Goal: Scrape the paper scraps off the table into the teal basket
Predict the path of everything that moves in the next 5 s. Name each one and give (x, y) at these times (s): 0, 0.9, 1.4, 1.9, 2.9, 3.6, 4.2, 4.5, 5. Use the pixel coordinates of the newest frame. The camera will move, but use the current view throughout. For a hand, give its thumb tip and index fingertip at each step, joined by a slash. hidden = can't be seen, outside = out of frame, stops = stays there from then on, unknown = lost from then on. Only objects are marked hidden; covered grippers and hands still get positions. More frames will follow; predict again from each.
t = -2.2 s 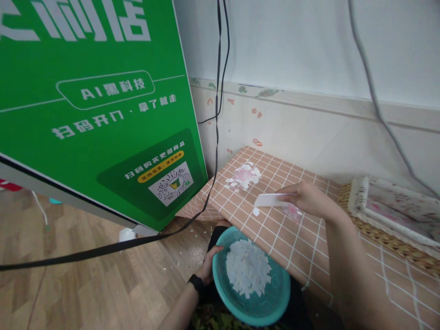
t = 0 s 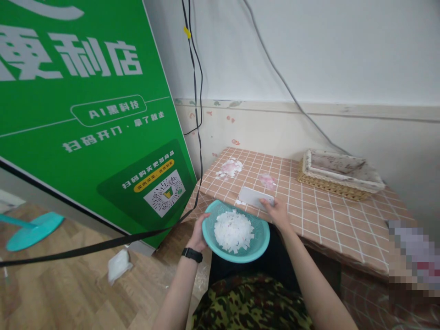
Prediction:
teal plastic basket: (236, 232) (237, 234) (260, 256) (259, 250) stops
white scraper card: (256, 199) (260, 195) (246, 174) (245, 178) (239, 174) (238, 176) (219, 188) (221, 191) (259, 179)
left hand: (211, 214)/(218, 213) (211, 218)/(219, 218) (229, 235)/(235, 240) stops
right hand: (261, 198)/(261, 202) (268, 197)/(265, 196) (252, 174)/(255, 182) (252, 175)/(256, 183) (244, 173)/(244, 175) (244, 174)/(245, 177) (227, 192)/(220, 190) (227, 201)/(219, 193) (262, 184)/(260, 181)

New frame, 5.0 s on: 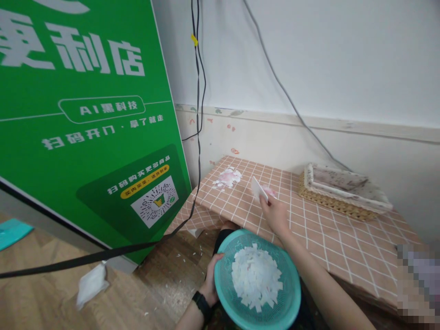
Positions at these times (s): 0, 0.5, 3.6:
teal plastic basket: (257, 279) (255, 282) (385, 207)
white scraper card: (259, 192) (213, 205) hidden
left hand: (223, 254)/(231, 260) (223, 254)/(230, 258) (344, 199)/(335, 195)
right hand: (263, 198)/(260, 195) (219, 217)/(211, 207) unknown

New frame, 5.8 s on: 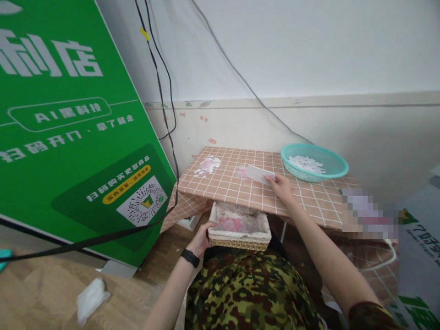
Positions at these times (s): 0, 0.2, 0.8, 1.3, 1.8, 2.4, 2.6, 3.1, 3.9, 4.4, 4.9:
white scraper card: (261, 175) (261, 175) (256, 181) (253, 180) (245, 185) (248, 176) (245, 176) (243, 195) (245, 168) (257, 163) (248, 170)
right hand: (267, 177)/(267, 180) (270, 178)/(269, 182) (264, 181)/(264, 185) (261, 181)/(260, 183) (253, 185)/(254, 190) (256, 177)/(256, 182) (252, 178)/(253, 184) (253, 194)/(256, 202) (253, 169)/(251, 171) (263, 163)/(262, 163) (255, 170)/(254, 170)

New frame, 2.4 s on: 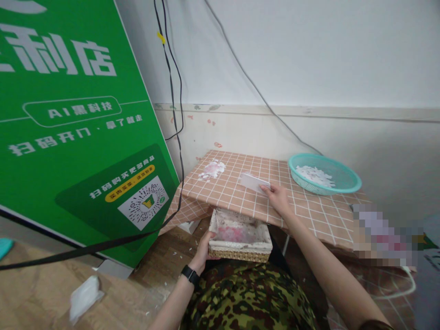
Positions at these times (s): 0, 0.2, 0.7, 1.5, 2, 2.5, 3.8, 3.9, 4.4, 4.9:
white scraper card: (254, 183) (251, 183) (249, 204) (252, 175) (264, 170) (254, 177) (264, 183) (262, 185) (258, 189) (259, 188)
right hand: (263, 185)/(262, 191) (259, 186)/(259, 193) (259, 204)/(262, 212) (260, 177)/(257, 179) (270, 171)/(269, 171) (262, 178)/(260, 178) (269, 184)/(268, 178) (268, 186)/(266, 180) (264, 190)/(266, 185) (264, 188)/(266, 184)

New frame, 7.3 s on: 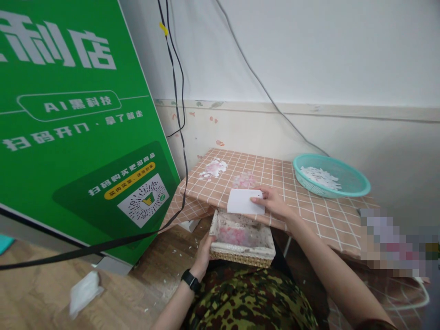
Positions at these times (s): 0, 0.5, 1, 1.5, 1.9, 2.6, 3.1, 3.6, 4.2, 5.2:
white scraper card: (246, 202) (270, 180) (272, 181) (271, 184) (267, 189) (261, 192) (258, 195) (264, 186) (263, 188) (258, 192)
right hand: (254, 199)/(251, 193) (276, 177)/(280, 175) (279, 179)/(282, 176) (277, 184)/(283, 181) (274, 189)/(279, 185) (268, 190)/(270, 186) (268, 192)/(266, 187) (271, 183)/(273, 179) (270, 185)/(270, 180) (266, 191)/(264, 184)

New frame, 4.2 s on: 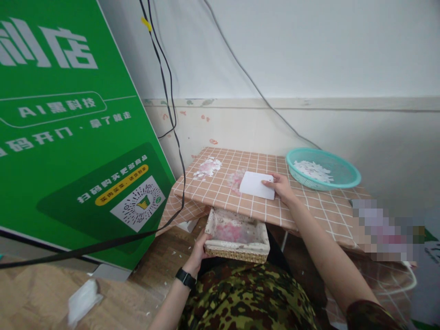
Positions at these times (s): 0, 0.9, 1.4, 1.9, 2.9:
white scraper card: (257, 185) (252, 189) (249, 193) (249, 182) (253, 188)
right hand: (263, 182)/(264, 176) (260, 187)/(258, 180) (257, 191)/(254, 184) (257, 179)/(256, 173) (260, 184)/(258, 179)

